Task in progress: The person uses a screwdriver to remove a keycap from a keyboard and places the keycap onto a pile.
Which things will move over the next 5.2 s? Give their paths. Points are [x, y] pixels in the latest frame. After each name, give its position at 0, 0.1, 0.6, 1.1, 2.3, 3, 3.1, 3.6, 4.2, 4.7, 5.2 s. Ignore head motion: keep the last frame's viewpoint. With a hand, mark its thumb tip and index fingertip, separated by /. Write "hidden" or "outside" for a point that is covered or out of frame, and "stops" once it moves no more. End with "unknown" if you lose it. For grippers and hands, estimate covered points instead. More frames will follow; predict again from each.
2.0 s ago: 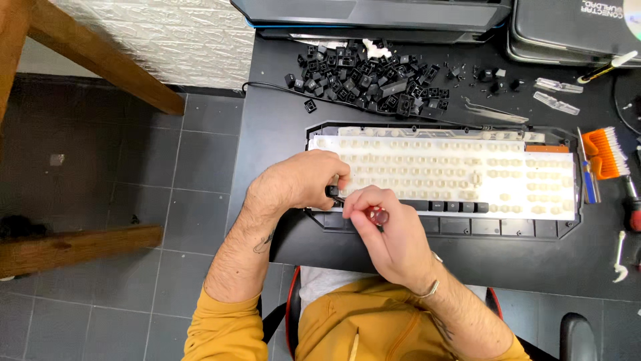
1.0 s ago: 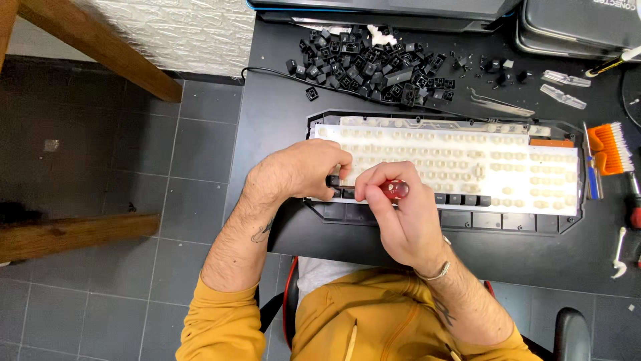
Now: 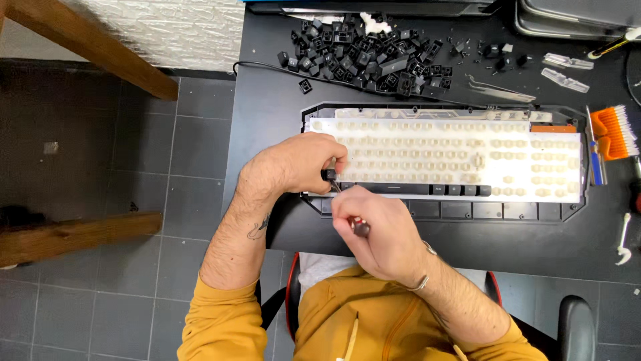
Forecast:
red-handled screwdriver: [352, 216] [345, 223] [346, 233] [382, 227] [389, 226] [375, 198] [370, 193] [341, 217] [319, 231] [330, 240] [373, 240]
black keycap: [329, 174] [328, 174] [328, 173] [338, 102] hidden hidden hidden hidden hidden hidden hidden
black keycap: hidden hidden hidden [320, 176] [321, 176] [319, 176] [320, 175] [318, 174] [318, 173] [318, 172] [315, 153]
left hand: [325, 189]/[334, 175] [325, 187]/[336, 175] [324, 185]/[332, 174] [342, 116]/[347, 107] [322, 188]/[325, 171] [320, 191]/[325, 173] [320, 193]/[326, 175] [320, 191]/[326, 174] [316, 191]/[326, 172] [317, 189]/[328, 175] [313, 163]/[324, 153]
right hand: [334, 216]/[339, 222] [331, 231]/[336, 237] [349, 263]/[347, 270] [383, 259]/[381, 263] [393, 263]/[388, 260] [370, 197]/[372, 200] [363, 190]/[366, 193] [325, 219]/[331, 216] [315, 259]/[310, 258] [334, 268]/[321, 267] [384, 270]/[365, 271]

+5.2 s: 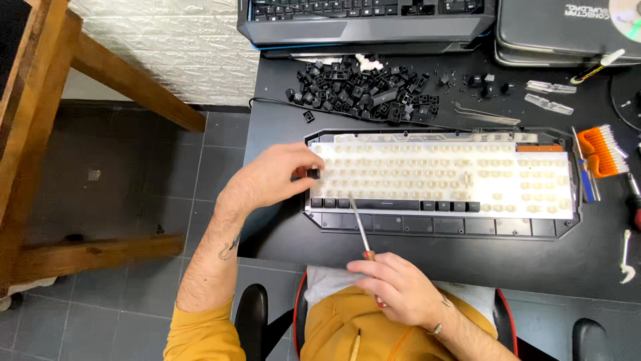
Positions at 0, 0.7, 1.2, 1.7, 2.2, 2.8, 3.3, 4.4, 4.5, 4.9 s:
red-handled screwdriver: [368, 253] [464, 239] [506, 253] [515, 272] [504, 266] [496, 251] [495, 249] [488, 241] [486, 242] [506, 254]
black keycap: [314, 173] [340, 88] hidden hidden hidden hidden hidden hidden hidden hidden
left hand: [312, 182]/[322, 173] [336, 96]/[345, 84] [457, 214]/[458, 192] [461, 216]/[476, 198] [464, 214]/[484, 200] [469, 206]/[480, 200] stops
right hand: [378, 281]/[359, 282] [455, 269]/[449, 262] [507, 285]/[498, 280] [530, 305]/[514, 304] [505, 284]/[494, 270] [498, 264]/[496, 246] [498, 264]/[495, 242] [497, 265]/[485, 235] [496, 267]/[485, 237] [514, 281]/[505, 254]

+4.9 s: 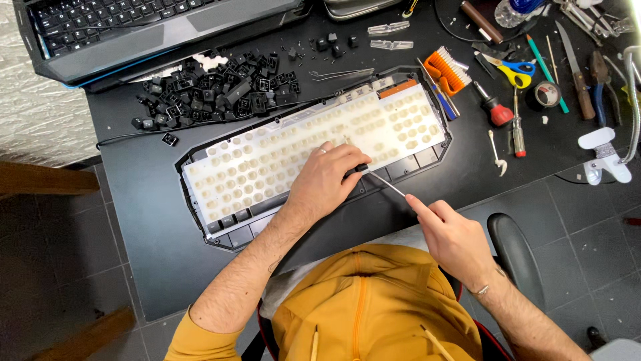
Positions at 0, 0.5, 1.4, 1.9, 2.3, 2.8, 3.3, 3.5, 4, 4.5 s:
red-handled screwdriver: [410, 200] [398, 199] [387, 190] [406, 182] [405, 184] [399, 192] [396, 209] [391, 209] [379, 203] [375, 196]
black keycap: [361, 167] [361, 165] [360, 162] [328, 141] [270, 87] hidden hidden hidden hidden hidden
left hand: [359, 174]/[367, 163] [360, 173]/[359, 162] [362, 170]/[359, 159] [329, 152]/[328, 136] [266, 95]/[269, 84] [340, 172]/[341, 152] [346, 182]/[355, 172] [345, 181]/[351, 174] [350, 181]/[348, 175] [353, 178]/[353, 166]
right hand: [424, 220]/[409, 201] [409, 221]/[396, 200] [400, 217]/[391, 191] [409, 196]/[404, 175] [407, 195]/[405, 176] [406, 207]/[403, 188] [409, 224]/[396, 210] [405, 224]/[391, 209] [391, 221]/[378, 204] [391, 214]/[373, 193]

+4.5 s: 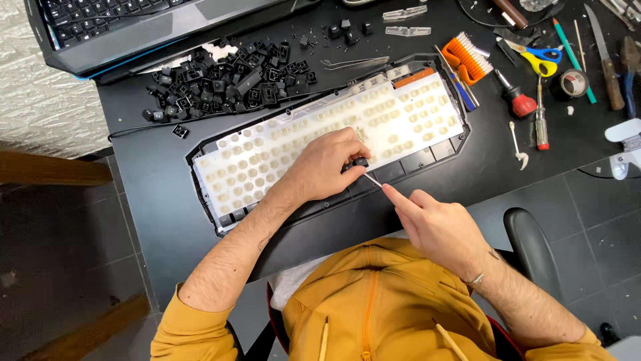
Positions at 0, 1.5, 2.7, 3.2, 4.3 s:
red-handled screwdriver: [387, 191] [414, 199] [382, 199] [375, 193] [418, 173]
black keycap: [361, 162] [258, 84] hidden hidden hidden
black keycap: [348, 172] [348, 172] [349, 169] [348, 168] [275, 91]
left hand: [364, 172]/[364, 160] [257, 90]/[268, 77] [350, 176]/[351, 164] [353, 171]/[352, 164] [274, 99]/[276, 81]
right hand: [403, 209]/[385, 188] [419, 207]/[410, 191] [396, 216]/[381, 201] [393, 214]/[375, 193] [419, 187]/[411, 166]

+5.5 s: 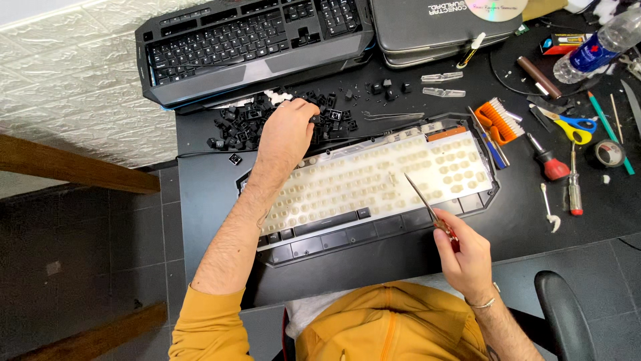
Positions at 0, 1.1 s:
left hand: [310, 125]/[316, 114] [341, 179]/[348, 168]

